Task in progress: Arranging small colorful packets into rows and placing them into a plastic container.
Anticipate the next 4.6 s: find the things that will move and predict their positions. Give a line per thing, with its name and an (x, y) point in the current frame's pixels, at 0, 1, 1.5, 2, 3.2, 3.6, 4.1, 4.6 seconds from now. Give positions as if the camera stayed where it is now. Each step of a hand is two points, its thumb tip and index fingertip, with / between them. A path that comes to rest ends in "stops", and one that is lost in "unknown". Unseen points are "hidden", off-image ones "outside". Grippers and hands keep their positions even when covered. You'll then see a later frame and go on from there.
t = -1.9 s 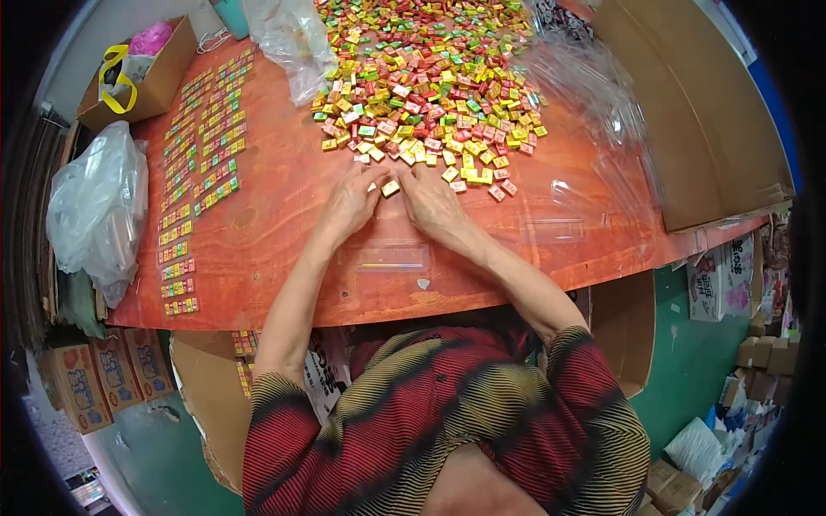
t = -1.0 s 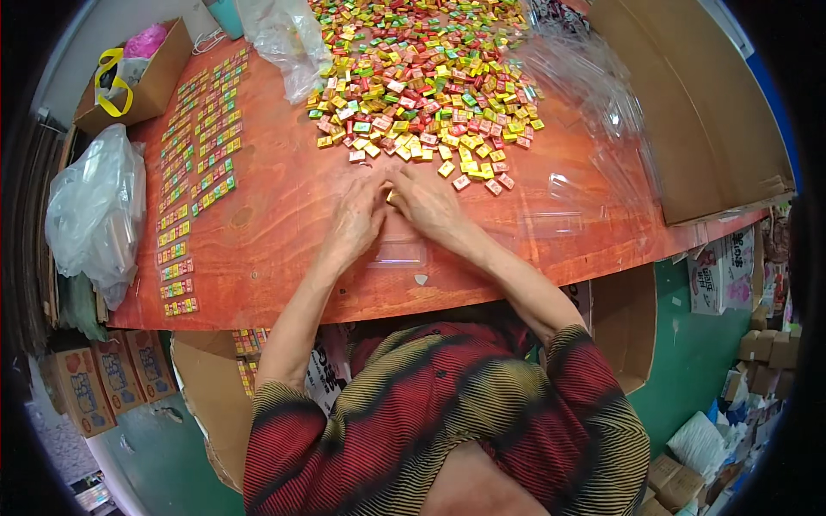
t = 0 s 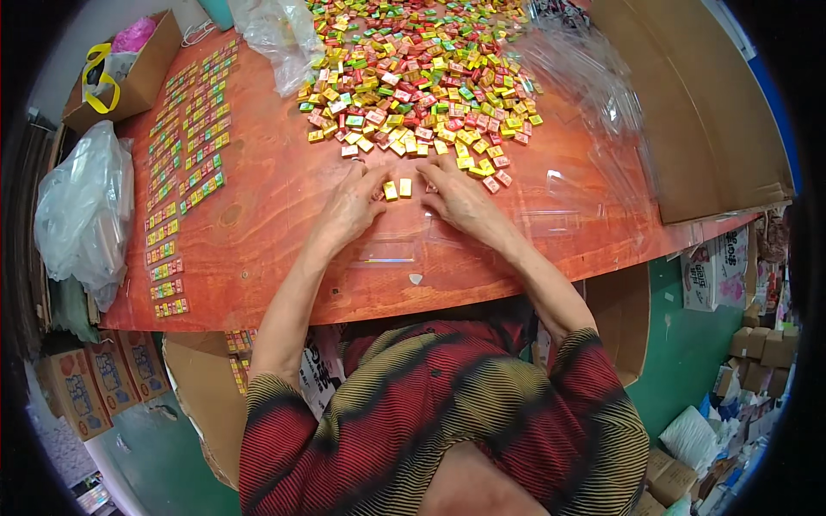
row of small colorful packets: (396, 190) (410, 184) (381, 192) (390, 191) (381, 194) (377, 195) (351, 198) (398, 192)
left hand: (388, 208)/(393, 165) (410, 199)/(405, 180) (383, 204)/(377, 184) (396, 204)/(394, 173) (371, 216)/(362, 181) (378, 216)/(375, 181) (353, 215)/(351, 187) (389, 209)/(385, 176)
right hand: (429, 194)/(422, 171) (411, 125)/(417, 121) (409, 192)/(411, 184) (401, 200)/(403, 181) (401, 196)/(403, 167) (390, 204)/(383, 177) (363, 202)/(362, 191) (489, 189)/(490, 178)

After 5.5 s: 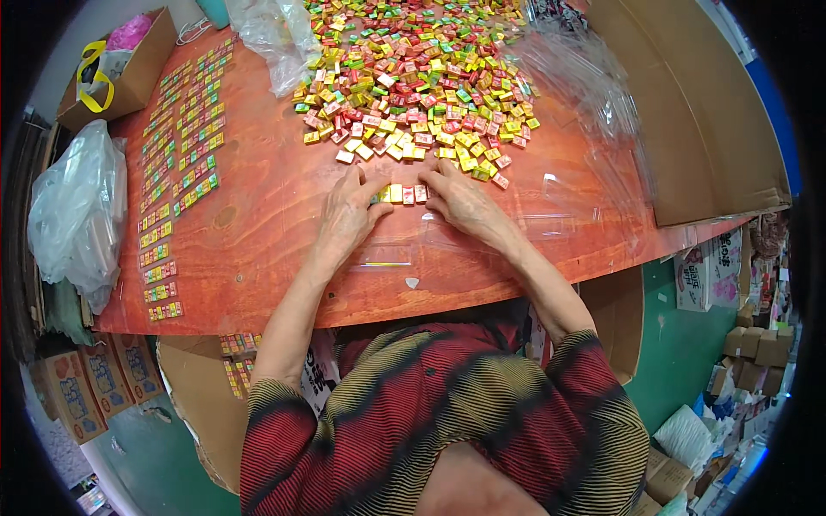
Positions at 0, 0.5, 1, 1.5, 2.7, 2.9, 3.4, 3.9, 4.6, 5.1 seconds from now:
clear plastic tray: (381, 257) (381, 257) (381, 257) (381, 257) (381, 257) (381, 257) (366, 255) (294, 247) (281, 246) (281, 246)
row of small colorful packets: (399, 195) (399, 195) (399, 195) (405, 195) (376, 235) (372, 251) (367, 256) (289, 246) (277, 246) (277, 246)
row of small colorful packets: hidden hidden hidden hidden hidden hidden hidden hidden (395, 163) (385, 178)
left hand: (391, 212)/(389, 183) (390, 210)/(388, 184) (390, 210)/(386, 185) (390, 211)/(387, 186) (371, 246)/(369, 218) (362, 263)/(356, 235) (370, 279)/(361, 245) (330, 264)/(319, 228) (383, 172)/(381, 154) (374, 163)/(377, 140)
right hand: (430, 204)/(423, 179) (457, 187)/(460, 172) (459, 184)/(463, 174) (446, 208)/(450, 195) (402, 241)/(390, 218) (410, 260)/(399, 237) (404, 280)/(395, 253) (434, 263)/(428, 241) (414, 167)/(410, 162) (400, 165)/(395, 156)

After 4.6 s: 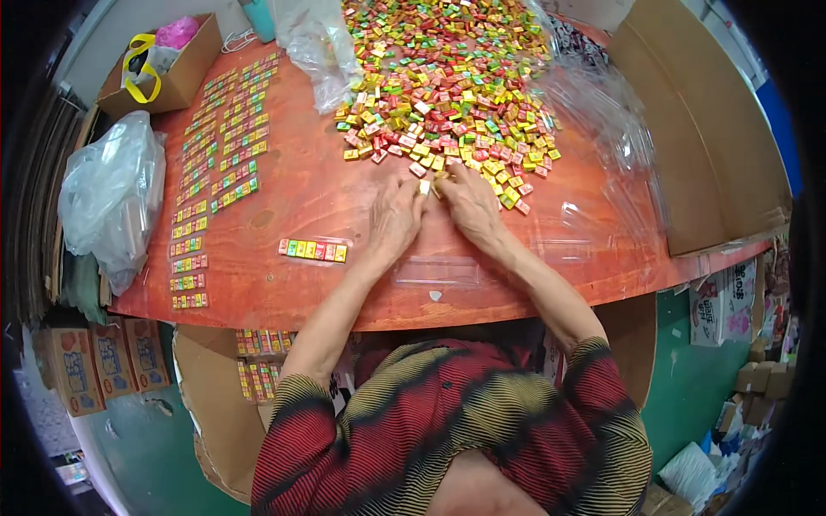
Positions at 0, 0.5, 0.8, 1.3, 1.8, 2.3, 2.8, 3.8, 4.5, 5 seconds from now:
row of small colorful packets: (426, 187) (416, 200) (417, 199) (425, 211) (443, 211) (429, 216) (439, 215) (416, 206) (401, 210) (423, 213)
left hand: (414, 195)/(413, 177) (406, 185)/(410, 164) (393, 187)/(396, 171) (422, 220)/(421, 201) (442, 223)/(440, 202) (414, 228)/(416, 210) (415, 227)/(418, 209) (364, 159)/(363, 143) (389, 215)/(392, 202) (408, 222)/(413, 198)
right hand: (443, 192)/(439, 187) (430, 189)/(426, 180) (476, 195)/(466, 182) (441, 218)/(435, 202) (462, 215)/(457, 199) (447, 236)/(440, 225) (486, 255)/(491, 252) (374, 154)/(374, 151) (411, 206)/(422, 202) (448, 212)/(450, 199)

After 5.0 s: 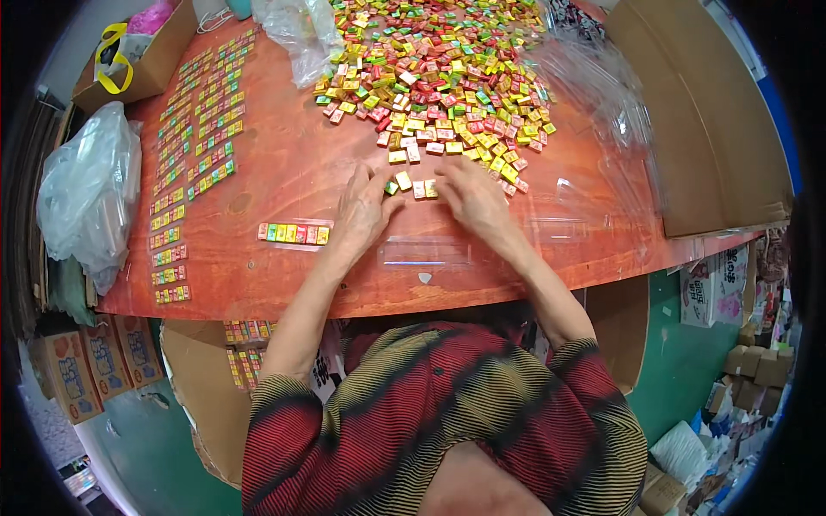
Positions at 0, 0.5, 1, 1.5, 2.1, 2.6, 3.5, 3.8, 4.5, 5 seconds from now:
row of small colorful packets: (412, 187) (408, 185) (431, 190) (442, 191) (436, 198) (432, 197) (424, 201) (426, 199) (423, 251) (424, 249)
left hand: (395, 197)/(401, 172) (397, 198)/(403, 169) (427, 208)/(424, 171) (437, 207)/(437, 179) (419, 211)/(419, 183) (416, 211)/(415, 182) (416, 216)/(417, 188) (418, 214)/(422, 186) (417, 275)/(413, 237) (431, 292)/(418, 238)
right hand: (438, 187)/(440, 173) (429, 202)/(429, 182) (470, 204)/(470, 170) (467, 208)/(468, 195) (470, 205)/(468, 184) (459, 182)/(469, 173) (446, 217)/(443, 183) (442, 213)/(438, 189) (451, 278)/(450, 242) (429, 303)/(440, 240)

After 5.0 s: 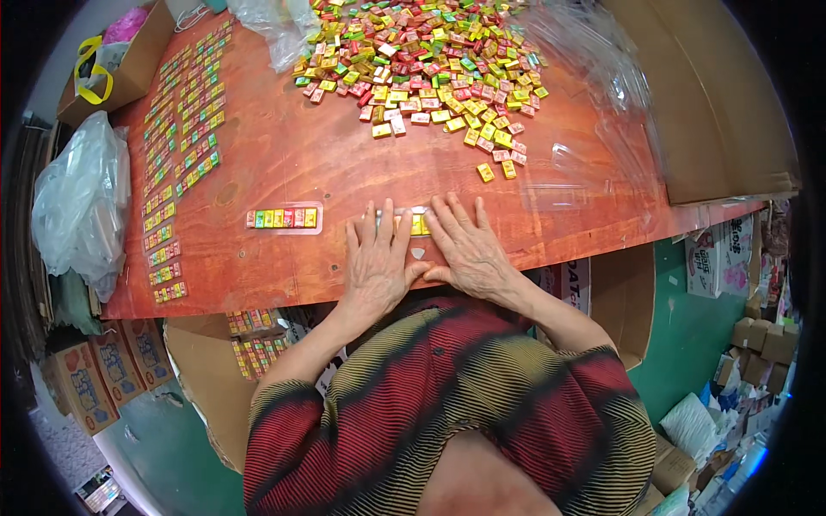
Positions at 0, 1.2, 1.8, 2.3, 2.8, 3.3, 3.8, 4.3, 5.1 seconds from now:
clear plastic tray: (416, 223) (353, 263) (257, 219) stops
clear plastic tray: (558, 195) (558, 195) (558, 195) (580, 152) (477, 213) (419, 220) stops
row of small colorful packets: (416, 224) (352, 263) (258, 219) stops
row of small colorful packets: hidden hidden hidden hidden hidden hidden (397, 164) (413, 162) (408, 168)
left hand: (426, 269)/(409, 213) (391, 289)/(368, 243) (282, 222)/(261, 190) (493, 223)/(496, 180) (457, 245)/(458, 218) (432, 156)/(425, 139) (402, 179)/(394, 161) (411, 181)/(410, 154) (411, 188)/(405, 159)
right hand: (425, 280)/(431, 214) (432, 212)/(430, 175) (463, 164)/(483, 128) (570, 161)/(570, 146) (527, 212)/(529, 202) (437, 151)/(434, 126) (415, 148)/(417, 140) (445, 151)/(440, 137) (418, 155)/(431, 154)

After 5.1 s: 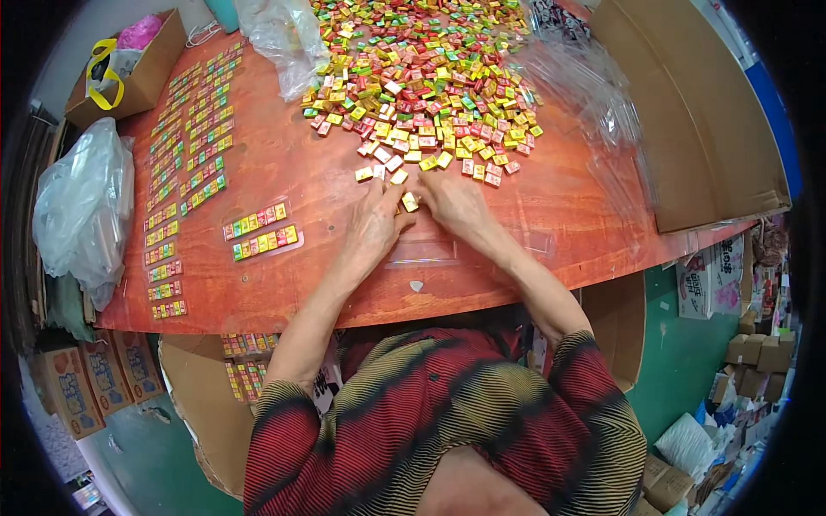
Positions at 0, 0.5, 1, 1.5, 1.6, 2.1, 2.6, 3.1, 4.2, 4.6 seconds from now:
row of small colorful packets: (409, 201) (409, 201) (381, 206) (373, 209) (374, 208) (366, 211) (409, 205) (423, 201) (435, 197) (435, 197)
left hand: (411, 221)/(407, 193) (408, 216)/(407, 191) (380, 221)/(378, 196) (369, 223)/(363, 204) (368, 223)/(363, 205) (374, 228)/(367, 196) (408, 225)/(408, 192) (423, 218)/(425, 189) stops
right hand: (419, 189)/(432, 188) (406, 137)/(414, 131) (389, 193)/(382, 175) (365, 151)/(365, 145) (375, 149)/(376, 146) (382, 211)/(375, 189) (433, 207)/(432, 190) (506, 232)/(505, 214) (468, 194)/(475, 182) (461, 213)/(460, 191)

